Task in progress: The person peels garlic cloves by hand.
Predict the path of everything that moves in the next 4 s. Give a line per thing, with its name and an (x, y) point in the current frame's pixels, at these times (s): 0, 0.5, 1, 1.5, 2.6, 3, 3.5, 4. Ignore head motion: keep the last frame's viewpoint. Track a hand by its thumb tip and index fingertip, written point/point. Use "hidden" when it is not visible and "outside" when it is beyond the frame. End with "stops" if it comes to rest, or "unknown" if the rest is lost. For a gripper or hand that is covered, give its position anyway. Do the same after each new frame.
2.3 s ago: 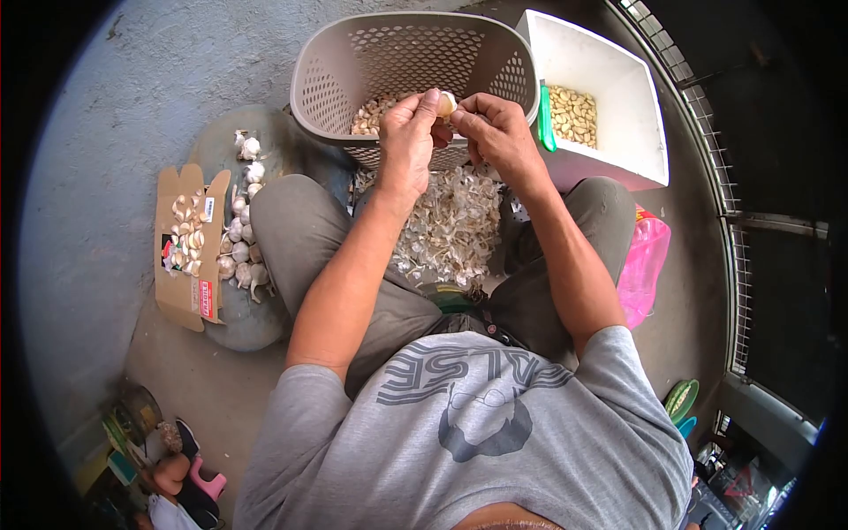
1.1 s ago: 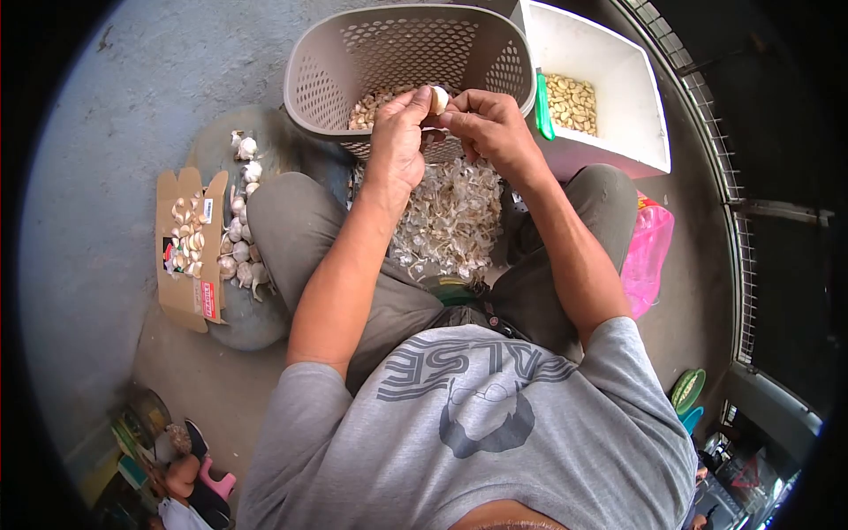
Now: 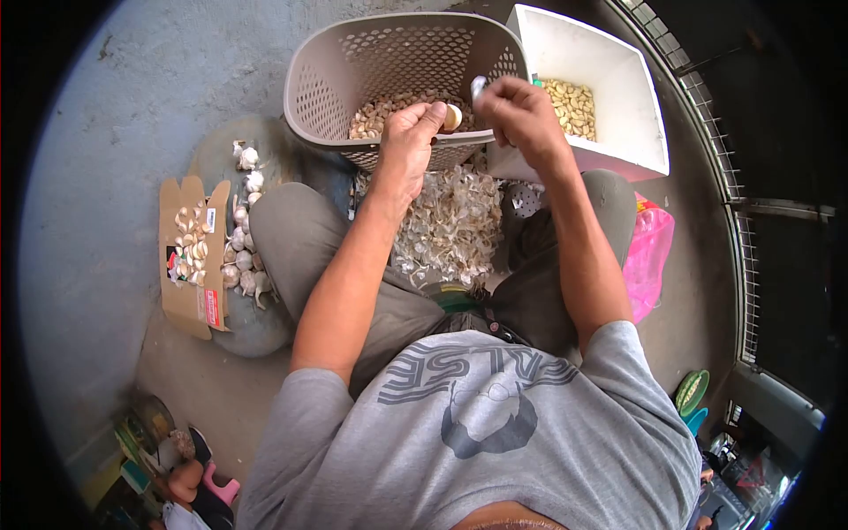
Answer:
plump garlic clove: (452, 117) (454, 120) (486, 139) hidden hidden hidden hidden hidden
slender garlic clove: hidden hidden hidden hidden (441, 105) (454, 119) (460, 124) (460, 107)
left hand: (441, 103)/(455, 113) (450, 111)/(459, 119) (438, 109)/(447, 117) (469, 120)/(461, 116) (435, 103)/(446, 101) (441, 106)/(452, 108) (457, 119)/(463, 112) (450, 109)/(453, 107)
right hand: (477, 110)/(480, 111) (452, 126)/(462, 115) (484, 124)/(480, 126) (490, 75)/(445, 87) (446, 129)/(453, 135) (462, 118)/(461, 112) (458, 105)/(461, 107) (458, 103)/(452, 102)

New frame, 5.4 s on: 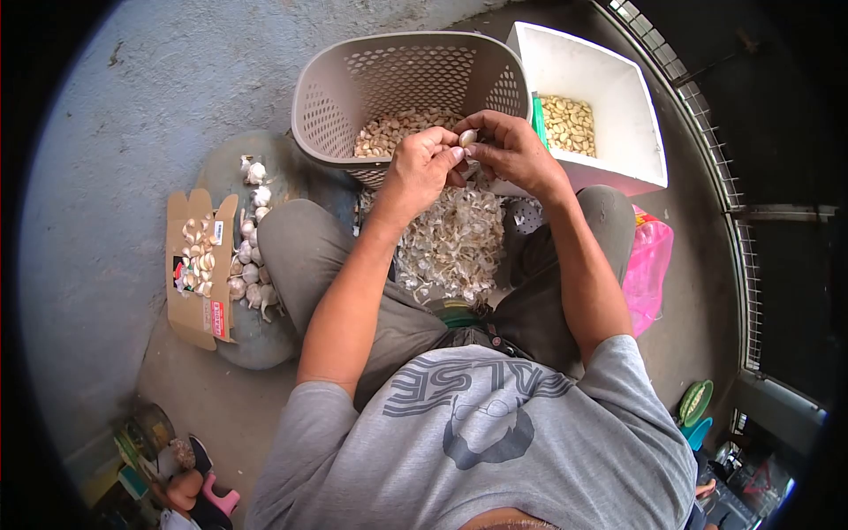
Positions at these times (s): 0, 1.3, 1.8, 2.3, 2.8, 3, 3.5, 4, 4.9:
left hand: (461, 149)/(466, 148) (450, 142)/(452, 143) (454, 136)/(454, 135) (449, 138)/(442, 143) (450, 139)/(445, 139) (449, 141)/(438, 144) (459, 135)/(459, 127) (448, 139)/(448, 142) (456, 135)/(461, 125)
right hand: (464, 146)/(457, 132) (457, 151)/(458, 149) (465, 137)/(456, 127) (458, 147)/(457, 144) (459, 150)/(454, 148) (460, 148)/(454, 145) (466, 141)/(457, 139) (465, 142)/(461, 147) (468, 122)/(457, 128)

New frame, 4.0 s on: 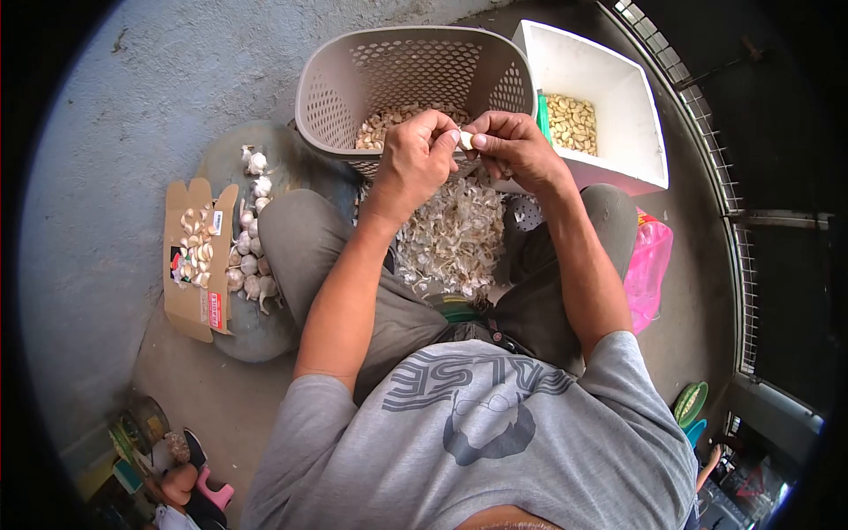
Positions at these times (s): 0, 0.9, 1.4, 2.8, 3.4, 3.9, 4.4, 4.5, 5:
slender garlic clove: (465, 139) (469, 131) (471, 129) (466, 128) (483, 128) (468, 130) stops
left hand: (456, 132)/(456, 135) (464, 128)/(469, 118) (465, 134)/(467, 126) (456, 133)/(448, 132) (451, 164)/(455, 154) (467, 138)/(469, 140) (473, 140)/(466, 168) (470, 138)/(466, 163) (466, 135)/(461, 136)
right hand: (473, 136)/(468, 140) (477, 116)/(464, 122) (480, 111)/(475, 125) (468, 127)/(456, 118) (489, 118)/(478, 122) (476, 118)/(474, 131) (478, 137)/(472, 138) (475, 136)/(465, 133) (467, 141)/(464, 134)

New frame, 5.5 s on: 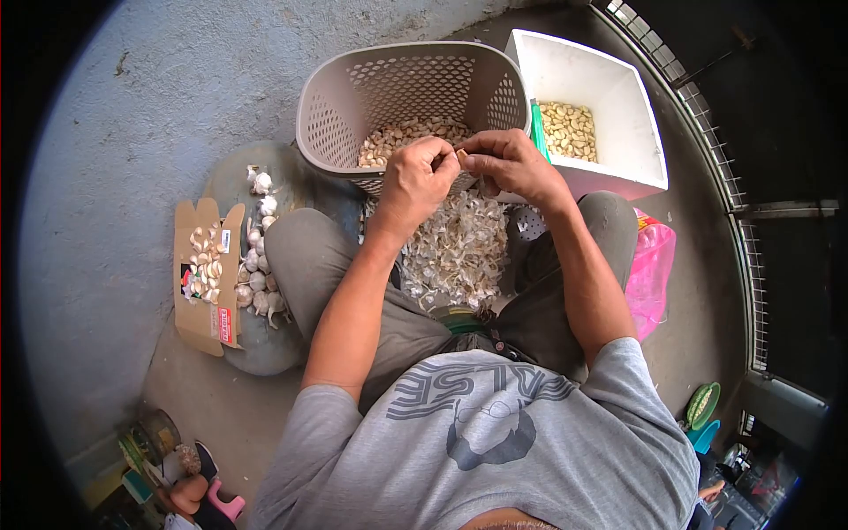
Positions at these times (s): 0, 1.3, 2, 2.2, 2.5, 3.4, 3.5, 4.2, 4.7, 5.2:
slender garlic clove: (461, 156) (467, 130) (457, 142) (455, 141) (456, 141) (456, 145) (456, 147) (466, 139) (457, 151) (460, 146)
right hand: (463, 161)/(459, 159) (469, 126)/(468, 124) (461, 141)/(453, 137) (457, 144)/(453, 136) (459, 144)/(456, 143) (463, 143)/(466, 145) (462, 145)/(465, 147) (476, 132)/(467, 134) (464, 145)/(456, 143) (465, 142)/(458, 139)

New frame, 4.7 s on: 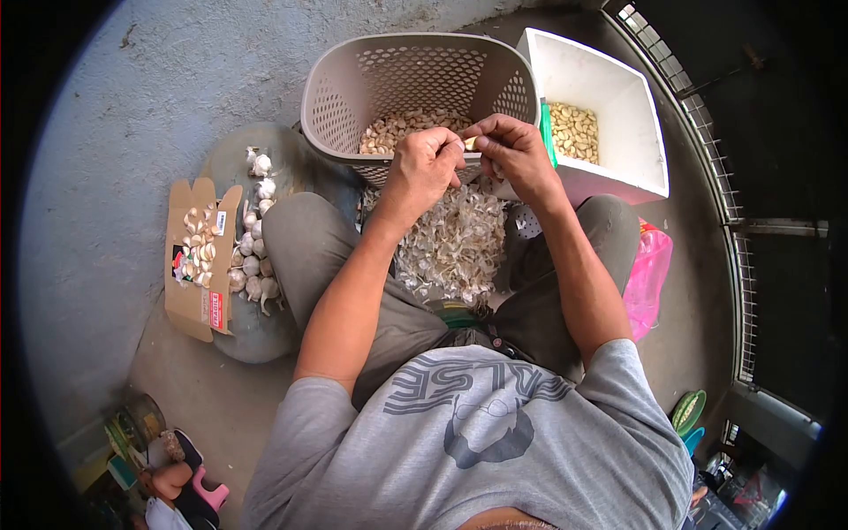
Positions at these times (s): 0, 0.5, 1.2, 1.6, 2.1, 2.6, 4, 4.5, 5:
slender garlic clove: (469, 143) (473, 138) (467, 140) (464, 137) (478, 134) (471, 135) (485, 132) (489, 131) hidden
left hand: (462, 142)/(463, 156) (463, 138)/(464, 148) (454, 136)/(454, 145) (452, 133)/(448, 142) (475, 161)/(464, 166) (466, 146)/(459, 141) (460, 171)/(456, 175) (463, 190)/(461, 192) (493, 157)/(484, 141)
right hand: (477, 138)/(468, 135) (478, 134)/(470, 132) (473, 136)/(465, 136) (461, 143)/(457, 132) (485, 125)/(465, 126) (479, 129)/(463, 129) (491, 124)/(476, 122) (502, 120)/(486, 116) (504, 116)/(476, 117)

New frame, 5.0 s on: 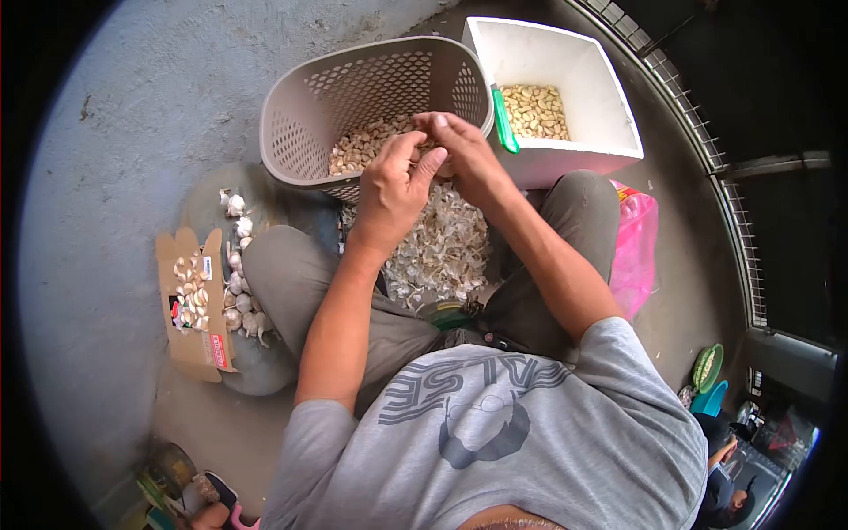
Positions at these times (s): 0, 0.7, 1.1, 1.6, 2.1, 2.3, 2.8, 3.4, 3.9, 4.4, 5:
tan garlic clove: hidden (420, 146) (419, 141) (431, 131) hidden hidden hidden hidden hidden hidden hidden
left hand: (440, 157)/(429, 142) (406, 132)/(411, 142) (404, 131)/(407, 140) (398, 133)/(405, 129) (406, 137)/(412, 130) (413, 142)/(410, 132) (398, 137)/(407, 133) (409, 139)/(409, 135) (407, 138)/(406, 131) (405, 145)/(412, 139) (395, 123)/(391, 114)
right hand: (446, 113)/(420, 119) (420, 137)/(411, 138) (416, 137)/(410, 140) (437, 119)/(423, 123) (414, 143)/(416, 145) (423, 148)/(429, 147) (424, 173)/(424, 167) (419, 150)/(426, 149) (418, 150)/(423, 160) (437, 142)/(439, 137) (437, 146)/(430, 133)

